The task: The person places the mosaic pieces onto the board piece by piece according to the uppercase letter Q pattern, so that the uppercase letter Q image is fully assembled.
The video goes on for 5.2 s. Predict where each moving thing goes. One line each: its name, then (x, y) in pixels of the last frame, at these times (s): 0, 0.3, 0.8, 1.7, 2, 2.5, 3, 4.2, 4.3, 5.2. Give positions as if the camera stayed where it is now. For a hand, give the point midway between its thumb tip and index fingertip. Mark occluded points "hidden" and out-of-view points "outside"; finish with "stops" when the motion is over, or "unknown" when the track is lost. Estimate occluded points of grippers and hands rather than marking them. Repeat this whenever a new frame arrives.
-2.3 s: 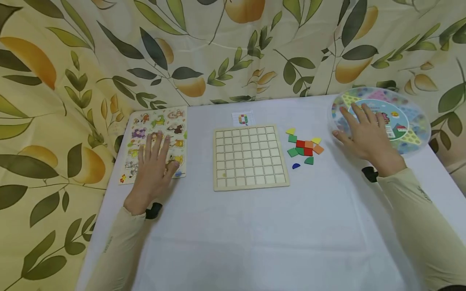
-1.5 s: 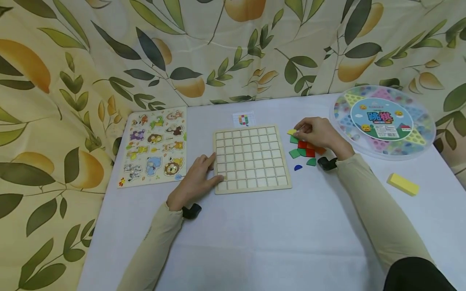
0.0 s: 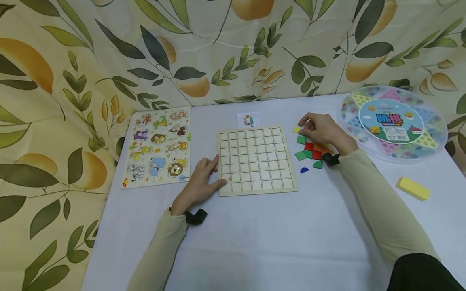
yellow quarter-circle mosaic piece: (297, 129) (296, 128) (282, 127) (243, 137) (241, 140) stops
right hand: (307, 129) (307, 128) (292, 127) (254, 137) (252, 139) (252, 140) (251, 141) (296, 135) (305, 136) (315, 145)

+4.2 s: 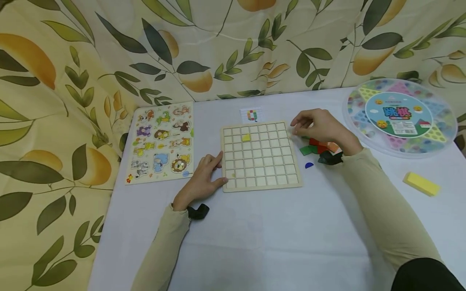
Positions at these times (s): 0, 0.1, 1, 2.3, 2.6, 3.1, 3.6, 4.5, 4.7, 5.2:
red square mosaic piece: (314, 142) (314, 142) (314, 140) (259, 134) (256, 135) stops
right hand: (300, 130) (310, 131) (319, 140) (268, 134) (265, 135) (265, 136) (264, 136) (310, 128) (326, 129) (337, 137)

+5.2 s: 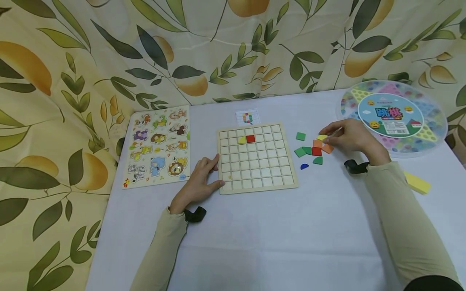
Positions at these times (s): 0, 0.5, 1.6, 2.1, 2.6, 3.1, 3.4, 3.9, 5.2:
yellow quarter-circle mosaic piece: (322, 137) (321, 136) (292, 128) (267, 131) (261, 136) stops
right hand: (331, 138) (329, 137) (299, 129) (275, 131) (268, 136) (268, 138) (267, 138) (266, 138) (311, 136)

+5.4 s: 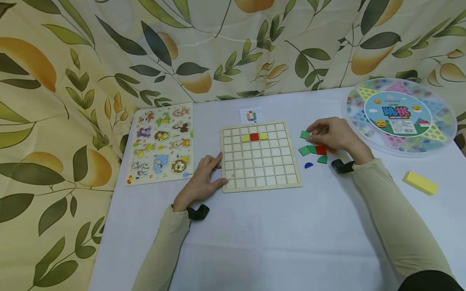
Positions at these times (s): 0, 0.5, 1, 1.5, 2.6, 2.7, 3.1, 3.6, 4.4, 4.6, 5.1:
green square mosaic piece: (305, 135) (301, 138) (299, 138) (293, 132) (265, 142) stops
right hand: (315, 135) (310, 138) (309, 137) (300, 130) (275, 142) (275, 142) (274, 142) (275, 142) (276, 143) (284, 140) (310, 145)

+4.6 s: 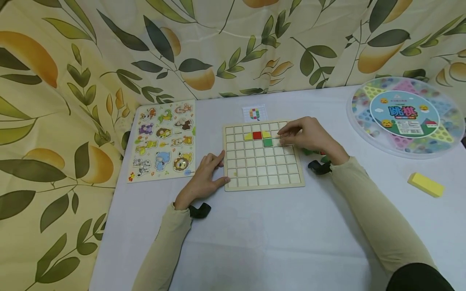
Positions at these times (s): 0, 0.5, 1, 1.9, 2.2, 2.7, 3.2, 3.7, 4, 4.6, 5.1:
green square mosaic piece: (307, 151) (307, 151) (307, 150) (292, 139) (282, 142) (271, 149) (269, 151) stops
right hand: (287, 139) (314, 144) (316, 149) (300, 139) (291, 143) (282, 150) (279, 152) (279, 152) (279, 152) (292, 146) (327, 141)

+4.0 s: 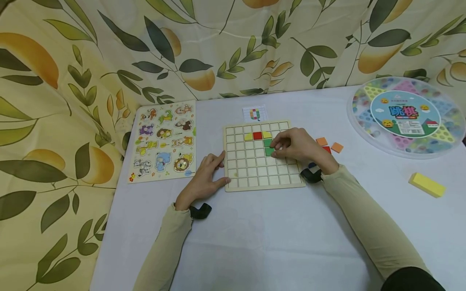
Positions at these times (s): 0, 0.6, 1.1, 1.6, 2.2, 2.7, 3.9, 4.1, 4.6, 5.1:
orange square mosaic piece: (322, 141) (322, 142) (322, 142) (321, 142) (325, 142) (312, 133) (255, 143) (252, 143) stops
right hand: (280, 152) (293, 147) (328, 141) (329, 143) (331, 142) (318, 131) (265, 142) (262, 144) stops

